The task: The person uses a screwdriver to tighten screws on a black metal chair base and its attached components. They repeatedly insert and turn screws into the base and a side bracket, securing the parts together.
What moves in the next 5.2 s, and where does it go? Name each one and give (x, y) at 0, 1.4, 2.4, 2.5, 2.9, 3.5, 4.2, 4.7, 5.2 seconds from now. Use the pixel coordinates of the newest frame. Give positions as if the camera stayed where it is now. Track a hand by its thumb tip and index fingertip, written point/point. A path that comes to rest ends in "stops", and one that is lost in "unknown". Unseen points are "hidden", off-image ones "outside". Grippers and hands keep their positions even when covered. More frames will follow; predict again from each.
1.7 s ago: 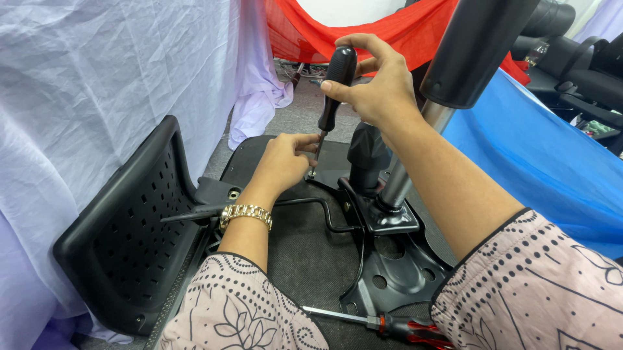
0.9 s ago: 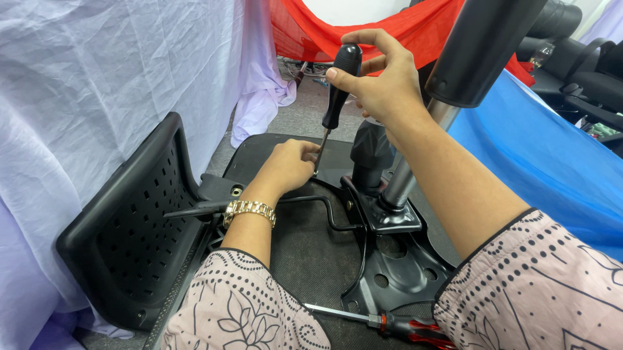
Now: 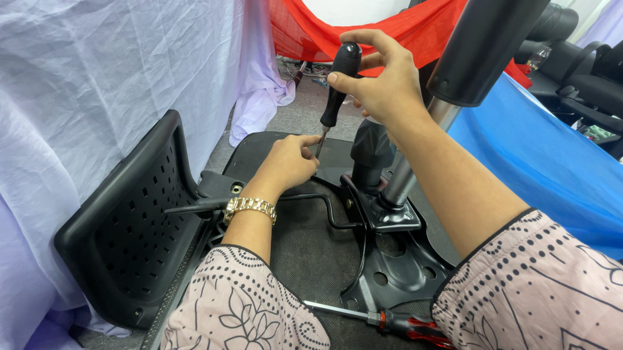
left hand: (314, 163)/(319, 138) (305, 161)/(324, 132) (301, 156)/(318, 132) (301, 157)/(319, 132) (302, 156)/(319, 132) (303, 156)/(318, 134) (301, 158)/(315, 134) (301, 160)/(316, 137) (306, 161)/(321, 137)
right hand: (330, 84)/(345, 41) (338, 69)/(348, 39) (337, 75)/(342, 39) (339, 73)/(340, 35) (341, 73)/(345, 29) (332, 77)/(343, 42) (337, 71)/(340, 34) (330, 75)/(339, 37) (340, 69)/(348, 37)

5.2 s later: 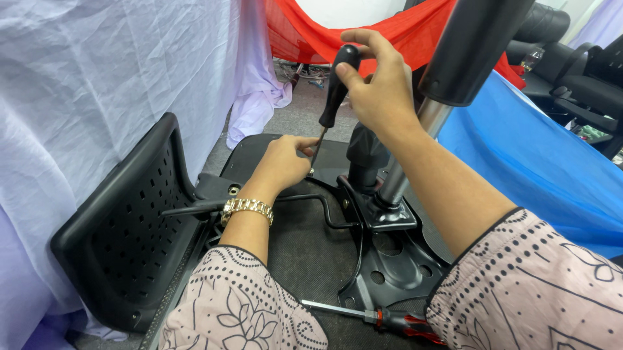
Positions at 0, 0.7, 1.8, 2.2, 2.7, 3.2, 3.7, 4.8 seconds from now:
black-handled screwdriver: (334, 102) (332, 104) (336, 101) (332, 100) (328, 102) (330, 101) (321, 103) (365, 94)
left hand: (303, 163)/(318, 138) (301, 160)/(319, 141) (300, 166)/(316, 141) (302, 169)/(315, 144) (304, 168)/(314, 145) (296, 166)/(314, 144) (295, 164)/(312, 147) (312, 171)/(308, 164)
right hand: (336, 71)/(344, 40) (327, 77)/(339, 43) (335, 74)/(344, 44) (331, 75)/(340, 41) (325, 75)/(338, 43) (331, 74)/(339, 37) (321, 77)/(326, 36) (372, 45)/(401, 28)

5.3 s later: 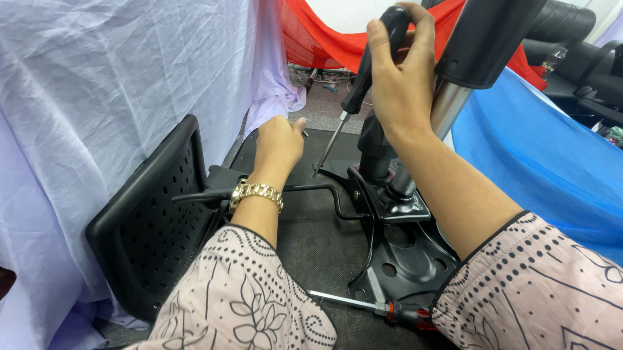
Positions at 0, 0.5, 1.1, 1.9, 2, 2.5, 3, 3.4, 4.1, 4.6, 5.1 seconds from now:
black-handled screwdriver: (359, 89) (374, 159) hidden outside outside outside outside outside outside hidden hidden
small silver screw: (304, 133) (299, 47) (474, 137) hidden hidden hidden hidden hidden hidden hidden hidden
chair seat mechanism with gas cylinder: (400, 188) (400, 188) (400, 188) (400, 188) (400, 188) (400, 188) (400, 188) (400, 188) (400, 188) (385, 190) (409, 195)
left hand: (304, 121)/(293, 135) (296, 33)/(318, 62) (489, 121)/(463, 162) outside/(622, 274) outside outside outside outside/(601, 321) outside (591, 106)/(556, 110) (400, 196)/(382, 216)
right hand: (375, 27)/(401, 7) (369, 1)/(375, 15) (495, 160)/(477, 160) outside outside outside outside outside (563, 263)/(565, 260) (390, 241)/(410, 191) (398, 169)/(421, 147)

